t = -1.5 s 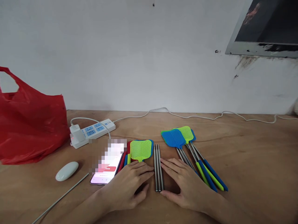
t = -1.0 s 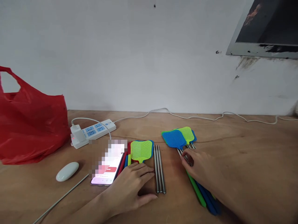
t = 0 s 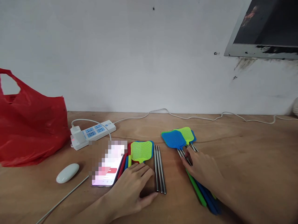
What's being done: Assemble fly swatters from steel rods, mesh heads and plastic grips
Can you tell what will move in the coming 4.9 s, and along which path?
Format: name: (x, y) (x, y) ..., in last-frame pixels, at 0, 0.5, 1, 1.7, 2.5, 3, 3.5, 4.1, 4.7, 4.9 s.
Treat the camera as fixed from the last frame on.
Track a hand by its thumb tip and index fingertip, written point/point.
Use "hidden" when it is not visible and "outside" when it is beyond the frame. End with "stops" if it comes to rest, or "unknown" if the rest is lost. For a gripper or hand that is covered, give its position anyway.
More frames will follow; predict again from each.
teal-blue mesh swatter head: (174, 139) (174, 139) (174, 139) (173, 141) (166, 145) (157, 159) (156, 156) (143, 148) stops
telescopic steel rod: (186, 159) (186, 159) (186, 159) (185, 161) (195, 172) (191, 185) (192, 190) (191, 179) (191, 179) (191, 176)
blue plastic grip: (209, 200) (209, 200) (209, 200) (212, 207) (231, 205) (222, 209) (219, 212) (216, 207) stops
left hand: (154, 194)/(154, 183) (158, 200)/(166, 179) (157, 198)/(170, 184) (156, 196)/(170, 183) (146, 166)/(150, 156) (148, 160)/(148, 152) (144, 156)/(144, 150) (136, 144)/(135, 144) (144, 162)/(150, 154) (147, 168)/(152, 157)
right hand: (185, 157)/(188, 159) (185, 157)/(190, 163) (184, 157)/(184, 156) (184, 157)/(185, 158) (178, 156)/(185, 170) (171, 173)/(178, 184) (173, 170)/(178, 189) (176, 160)/(180, 176) (175, 160)/(179, 176) (176, 157)/(179, 175)

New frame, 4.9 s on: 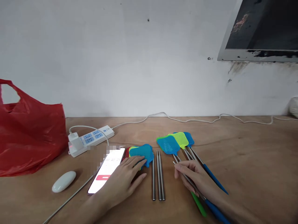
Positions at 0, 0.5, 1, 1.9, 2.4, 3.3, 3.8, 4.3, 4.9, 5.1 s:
telescopic steel rod: (189, 180) (188, 173) (176, 160) (177, 161) (179, 161) (174, 169) (181, 177) (181, 179) (178, 180) (173, 172)
blue plastic grip: (217, 212) (209, 209) (153, 178) (152, 177) (153, 179) (151, 187) (144, 178) (132, 178) (130, 167) (130, 167)
left hand: (145, 174)/(150, 162) (143, 171)/(147, 166) (146, 177)/(148, 178) (148, 182)/(143, 193) (150, 173)/(139, 196) (153, 180)/(145, 211) (150, 178)/(148, 182) (136, 160)/(137, 154) (140, 168)/(144, 166) (145, 178)/(150, 180)
right hand: (174, 162)/(177, 180) (178, 154)/(179, 168) (183, 150)/(178, 156) (183, 154)/(180, 160) (188, 150)/(185, 159) (185, 155)/(181, 164) (190, 148)/(189, 160) (188, 149)/(186, 161) (185, 150)/(182, 162) (187, 149)/(181, 160)

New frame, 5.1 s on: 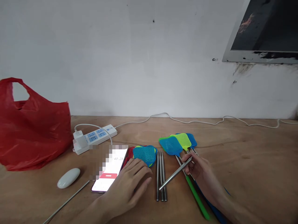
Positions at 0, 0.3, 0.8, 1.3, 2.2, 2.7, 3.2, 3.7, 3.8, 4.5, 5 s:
telescopic steel rod: (176, 173) (167, 168) (162, 176) (168, 174) (170, 170) (163, 171) (167, 172) (169, 170) (171, 168) (163, 176) (193, 185)
left hand: (148, 178)/(153, 180) (151, 182)/(152, 180) (151, 185)/(153, 187) (153, 187)/(155, 190) (151, 186)/(154, 189) (150, 182)/(150, 185) (152, 183)/(151, 191) (151, 182)/(150, 191) (150, 182)/(149, 190) (153, 185)/(151, 192) (153, 185)/(152, 194)
right hand: (191, 151)/(184, 161) (185, 156)/(179, 159) (179, 161)/(172, 164) (186, 159)/(180, 162) (194, 149)/(190, 152) (182, 157)/(175, 160) (188, 155)/(183, 159) (194, 152)/(190, 155) (197, 149)/(193, 152) (177, 163)/(172, 167) (190, 148)/(189, 157)

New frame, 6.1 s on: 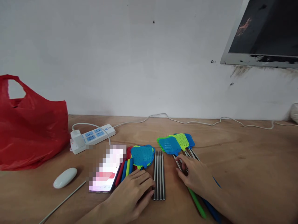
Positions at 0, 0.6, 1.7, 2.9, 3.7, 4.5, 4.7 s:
blue mesh swatter head: (169, 146) (169, 144) (156, 162) (155, 160) (149, 166) (141, 159) (138, 156)
telescopic steel rod: (182, 164) (184, 163) (191, 193) (190, 193) (186, 194) (176, 182) (175, 180)
blue plastic grip: (212, 210) (214, 205) (225, 216) (220, 217) (219, 219) (228, 220) (231, 220)
left hand: (152, 191)/(156, 194) (152, 191)/(155, 196) (146, 163)/(140, 173) (142, 156)/(138, 165) (144, 159)/(141, 169) (136, 149)/(134, 157) (135, 147)/(133, 155)
right hand: (179, 167)/(177, 165) (185, 164)/(185, 164) (171, 179)/(181, 187) (169, 177)/(176, 192) (166, 190)/(171, 201) (168, 183)/(180, 200) (169, 184)/(183, 199)

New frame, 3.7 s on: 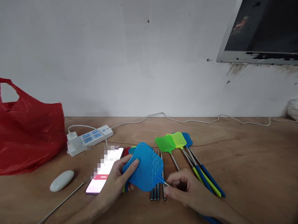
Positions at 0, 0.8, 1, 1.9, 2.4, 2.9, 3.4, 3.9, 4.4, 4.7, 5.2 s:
blue mesh swatter head: (144, 167) (137, 159) (134, 156) (120, 143) (144, 173) (146, 178) (144, 164) (142, 158) stops
telescopic steel rod: (179, 194) (170, 181) (169, 179) (190, 195) (183, 173) (182, 170) (184, 170) (176, 161) (168, 162) (168, 166) (179, 161)
blue plastic grip: (210, 218) (218, 219) (220, 218) (196, 214) (184, 211) (175, 209) (176, 211) (165, 203) (146, 182) (146, 184) (132, 188)
left hand: (140, 159)/(137, 170) (133, 149)/(131, 158) (131, 148)/(130, 155) (122, 141)/(117, 149) (136, 154)/(132, 147) (147, 215)/(153, 162) (148, 187)/(147, 149) (148, 173)/(148, 150) (155, 184)/(146, 186) (152, 184)/(145, 193) (144, 176)/(140, 179)
right hand: (162, 189)/(167, 200) (164, 183)/(177, 199) (165, 183)/(179, 199) (168, 170)/(174, 186) (180, 151)/(176, 154) (182, 153)/(178, 152) (183, 153)/(180, 153) (175, 146)/(174, 152) (175, 152)/(171, 157) (177, 156)/(175, 160) (193, 146)/(189, 150)

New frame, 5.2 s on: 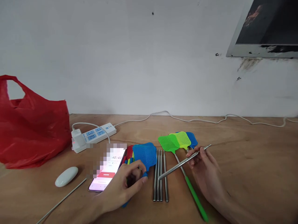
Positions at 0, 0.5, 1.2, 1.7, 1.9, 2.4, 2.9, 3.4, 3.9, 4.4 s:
telescopic steel rod: (183, 162) (178, 180) (167, 180) (162, 170) (160, 167) (155, 171) (156, 173) (177, 194) (169, 171) (166, 170)
blue plastic grip: (134, 189) (135, 174) (133, 166) stops
left hand: (147, 177)/(143, 179) (141, 160)/(137, 157) (153, 193)/(151, 194) (149, 182)/(146, 193) (149, 180)/(144, 192) (147, 181)/(145, 191) (151, 186)/(146, 196) (155, 194)/(152, 203) (152, 192)/(156, 196) (152, 193)/(160, 186)
right hand: (199, 148)/(195, 151) (188, 153)/(183, 157) (187, 154)/(180, 156) (183, 156)/(188, 152) (184, 156)/(185, 152) (178, 172)/(175, 158) (178, 164)/(176, 156) (186, 157)/(186, 155) (177, 159)/(180, 145) (172, 176)/(161, 160)

